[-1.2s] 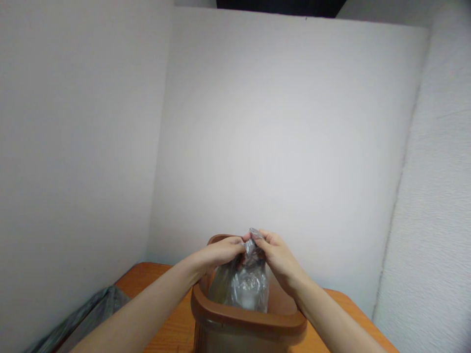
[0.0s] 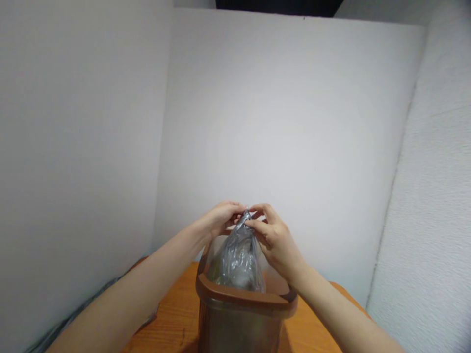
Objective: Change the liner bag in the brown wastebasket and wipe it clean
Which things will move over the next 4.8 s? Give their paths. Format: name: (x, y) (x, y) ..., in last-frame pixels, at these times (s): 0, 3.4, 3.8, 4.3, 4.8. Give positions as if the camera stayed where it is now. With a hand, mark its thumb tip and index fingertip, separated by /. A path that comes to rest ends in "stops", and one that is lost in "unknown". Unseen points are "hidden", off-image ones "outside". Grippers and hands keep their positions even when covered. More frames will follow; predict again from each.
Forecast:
brown wastebasket: (245, 302) (227, 294) (232, 279) (233, 307) (233, 314)
tied plastic bag full of trash: (237, 261) (342, 304) stops
right hand: (254, 229)/(241, 228) (341, 279)/(342, 264) (293, 349)/(289, 351) outside outside

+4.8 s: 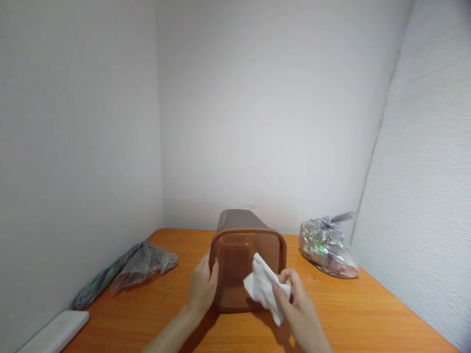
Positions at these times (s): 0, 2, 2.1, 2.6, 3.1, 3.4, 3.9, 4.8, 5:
brown wastebasket: (245, 257) hidden (252, 259) (264, 262) (261, 257) (260, 256) (261, 257) (249, 265) (251, 262)
white wipe: (266, 286) (229, 282) (232, 283) (240, 293) (237, 272) (239, 256) (254, 260) (243, 305) (237, 300)
right hand: (271, 286)/(273, 290) (234, 302)/(228, 281) (236, 303)/(229, 284) (241, 314)/(236, 293) (238, 290)/(230, 272) (238, 262)/(228, 254) (253, 272)/(251, 259) (247, 330)/(238, 304) (239, 325)/(231, 304)

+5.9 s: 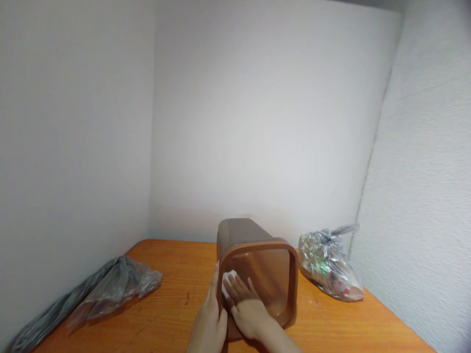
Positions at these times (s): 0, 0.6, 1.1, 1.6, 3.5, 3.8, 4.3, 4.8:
brown wastebasket: (255, 275) (256, 277) (260, 280) (256, 282) (262, 284) (263, 283) (257, 286) (261, 285)
white wipe: (230, 283) (248, 268) (256, 317) (233, 326) (298, 287) (244, 256) (267, 248) (301, 288)
left hand: (220, 306)/(219, 267) (218, 305)/(219, 266) (216, 304)/(221, 263) (224, 267)/(245, 255) (226, 293)/(232, 253) (227, 291)/(232, 255) (226, 290)/(231, 253) (224, 289)/(229, 253)
right hand: (229, 300)/(222, 282) (245, 281)/(244, 268) (265, 344)/(251, 315) outside/(227, 330) (297, 309)/(291, 269) (256, 278)/(246, 251) (280, 257)/(271, 246) (299, 292)/(299, 291)

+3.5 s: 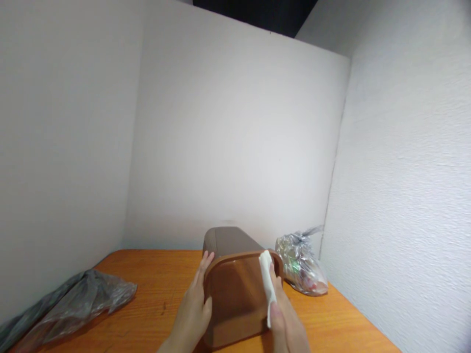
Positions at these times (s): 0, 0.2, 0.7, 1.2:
white wipe: (268, 282) (222, 258) (245, 250) (275, 286)
right hand: (267, 302)/(263, 267) (232, 278)/(223, 253) (255, 257)/(248, 249) (273, 290)/(273, 289)

